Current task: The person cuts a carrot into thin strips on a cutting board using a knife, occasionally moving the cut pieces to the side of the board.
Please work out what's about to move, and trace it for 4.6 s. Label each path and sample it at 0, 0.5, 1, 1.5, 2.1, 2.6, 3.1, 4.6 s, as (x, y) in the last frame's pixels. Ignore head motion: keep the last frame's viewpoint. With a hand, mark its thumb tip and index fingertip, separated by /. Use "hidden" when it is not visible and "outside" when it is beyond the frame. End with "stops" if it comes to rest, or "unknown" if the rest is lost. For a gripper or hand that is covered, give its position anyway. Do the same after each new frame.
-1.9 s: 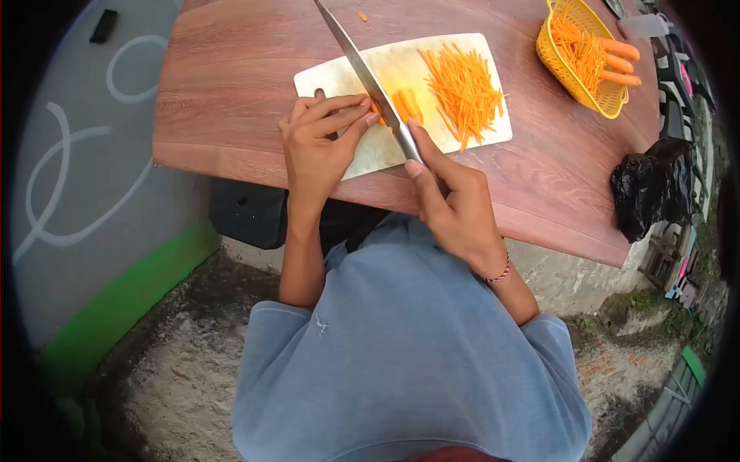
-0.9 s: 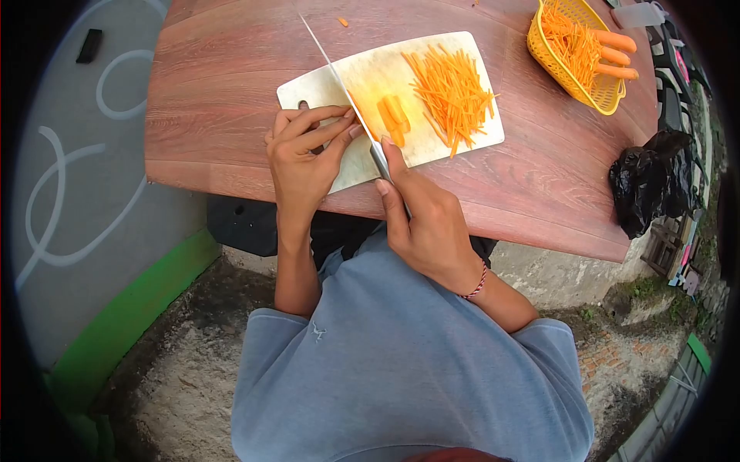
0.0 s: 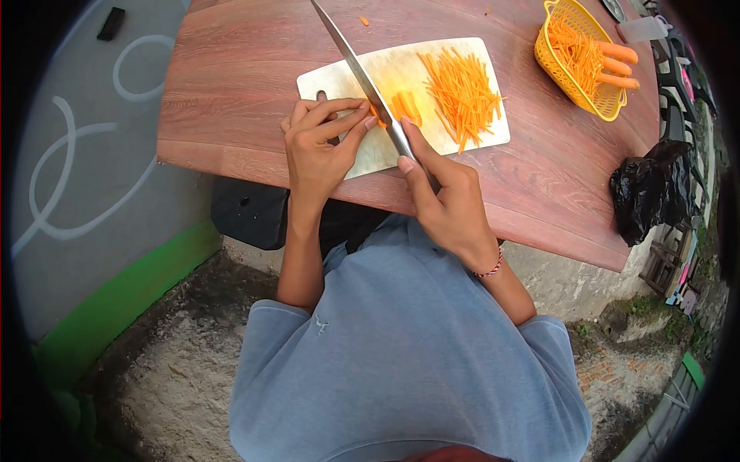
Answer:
left hand: (367, 121)/(367, 104) (373, 134)/(372, 110) (371, 132)/(366, 104) (369, 131)/(365, 98) (367, 130)/(363, 98) (383, 149)/(373, 125) (382, 157)/(376, 132) (376, 154)/(372, 126)
right hand: (403, 165)/(403, 123) (407, 184)/(406, 144) (404, 184)/(408, 145) (407, 184)/(408, 145) (407, 185)/(410, 146) (408, 184)/(409, 147) (407, 184)/(409, 146) (394, 176)/(397, 131)

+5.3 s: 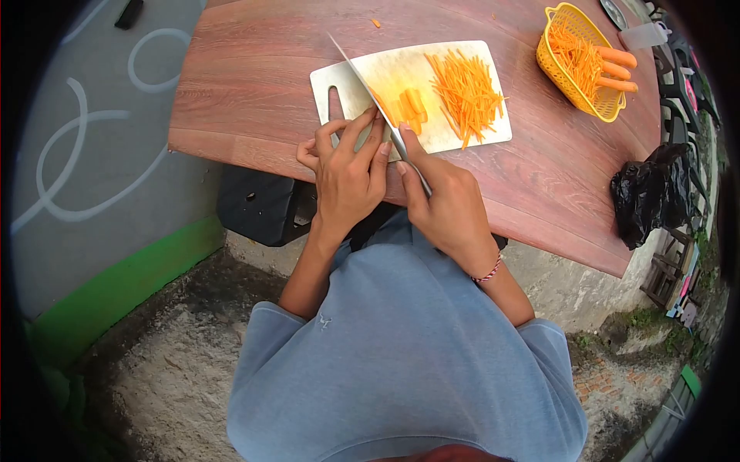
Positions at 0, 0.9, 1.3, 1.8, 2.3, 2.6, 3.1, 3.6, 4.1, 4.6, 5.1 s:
large steel kitchen knife: (386, 119) (396, 108) (360, 120) (364, 113) (365, 120) (360, 122) (430, 95) (436, 96) (437, 101) (432, 96) (426, 86)
bunch of flat carrot slices: (412, 109) (412, 109) (412, 109) (412, 109) (412, 109) (412, 109) (413, 110) (403, 116) (393, 115) (393, 107) (393, 104)
left hand: (385, 149)/(380, 122) (360, 148)/(353, 104) (351, 142)/(358, 113) (354, 120)/(346, 87) (374, 131)/(369, 100) (391, 138)/(383, 111) (394, 139)/(394, 116) (409, 127)/(406, 109) (402, 125)/(397, 109) (401, 119)/(408, 97) (417, 129)/(419, 103)
right hand: (403, 170)/(402, 128) (426, 184)/(433, 137) (400, 193)/(405, 147) (396, 187)/(403, 137) (393, 187)/(399, 139) (385, 191)/(390, 144) (442, 173)/(456, 131) (452, 180)/(460, 143) (449, 174)/(455, 139) (447, 162)/(452, 126) (446, 153)/(448, 119)

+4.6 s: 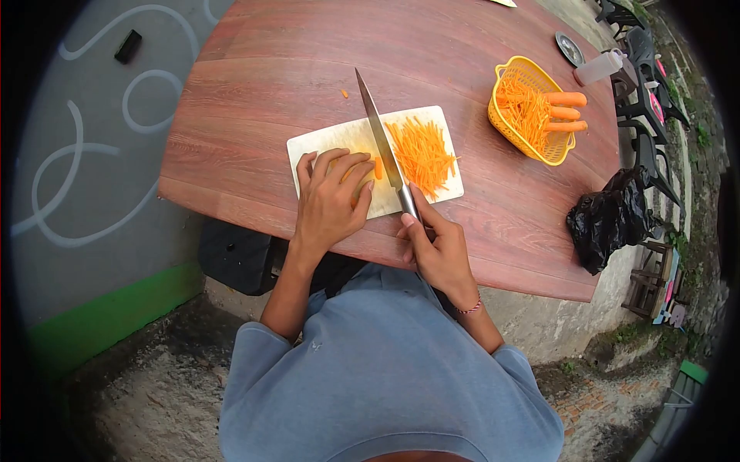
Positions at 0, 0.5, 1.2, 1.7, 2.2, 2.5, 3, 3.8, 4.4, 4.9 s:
large steel kitchen knife: (391, 163) (386, 155) (387, 161) (388, 165) (382, 173) (379, 169) (394, 179) (389, 179) stops
left hand: (364, 185)/(370, 166) (378, 193)/(379, 169) stops
right hand: (403, 221)/(408, 188) (403, 213)/(405, 182) (402, 222)/(405, 195) (403, 226)/(408, 198) (396, 232)/(401, 198) (391, 228)/(397, 190) (409, 236)/(413, 200) (402, 238)/(407, 202) (399, 224)/(404, 190) (401, 232)/(404, 201)

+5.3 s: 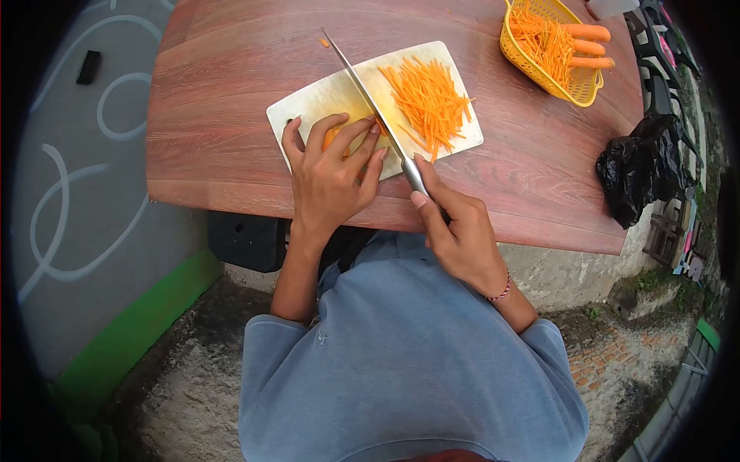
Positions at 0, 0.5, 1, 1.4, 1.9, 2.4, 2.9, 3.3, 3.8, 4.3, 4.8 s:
large steel kitchen knife: (390, 133) (383, 106) (386, 117) (381, 122) (381, 92) (383, 116) (376, 123) (391, 86) (380, 123) (391, 84) (402, 120)
left hand: (376, 152)/(374, 134) (377, 152)/(372, 134) (377, 156)/(373, 135) (377, 157)/(374, 137) (376, 156)/(373, 136) (377, 157)/(372, 136) (372, 159)/(372, 137) (374, 159)/(372, 136) (364, 160)/(360, 142) (351, 155)/(346, 135) (363, 142)/(360, 127)
right hand: (414, 202)/(413, 163) (408, 170)/(410, 130) (411, 189)/(414, 152) (400, 200)/(408, 154) (396, 154)/(403, 117) (402, 187)/(409, 150) (391, 194)/(400, 151) (406, 149)/(412, 116) (401, 188)/(403, 150) (425, 148)/(423, 110) (432, 184)/(426, 151)

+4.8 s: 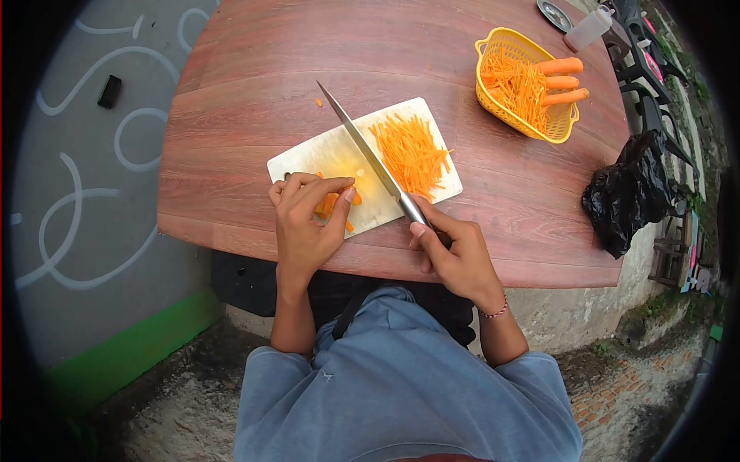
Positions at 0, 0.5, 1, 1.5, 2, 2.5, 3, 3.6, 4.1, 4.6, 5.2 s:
large steel kitchen knife: (384, 174) (374, 173) (371, 169) (368, 181) (375, 173) (377, 181) (370, 184) (377, 181) (373, 187) (378, 177) (376, 188)
bunch of flat carrot slices: (335, 202) (342, 195) (340, 184) stops
left hand: (349, 195)/(346, 182) (362, 197)/(363, 180) (366, 191)/(364, 185) (365, 195)/(362, 189) stops
right hand: (411, 232)/(407, 202) (403, 235)/(403, 204) (398, 228)/(397, 198) (389, 244)/(393, 210) (399, 230)/(401, 203) (401, 242)/(403, 216) (390, 244)/(392, 211) (404, 237)/(403, 208) (394, 242)/(395, 208) (403, 234)/(405, 207) (400, 250)/(399, 219)

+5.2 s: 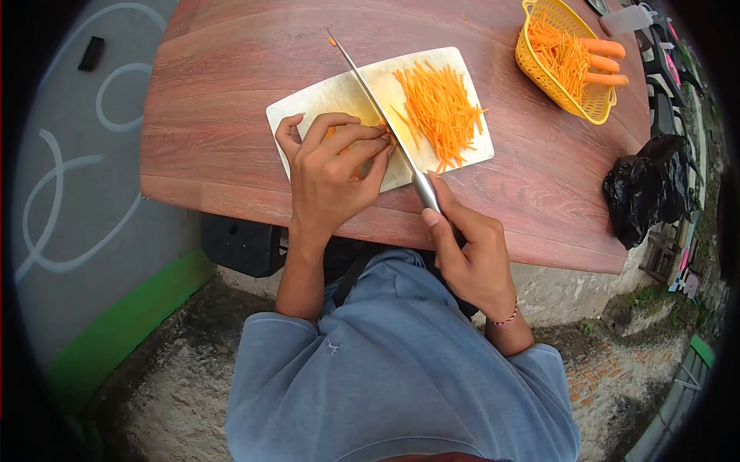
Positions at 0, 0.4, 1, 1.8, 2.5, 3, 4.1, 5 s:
large steel kitchen knife: (401, 144) (379, 116) (400, 138) (400, 133) (401, 147) (384, 120) (390, 138) (394, 135)
right hand: (426, 219)/(425, 183) (399, 175)/(403, 137) (430, 210)/(427, 174) (429, 201)/(431, 163) (429, 217)/(429, 178) (408, 178)/(409, 141) (412, 207)/(418, 164) (420, 207)/(421, 171)

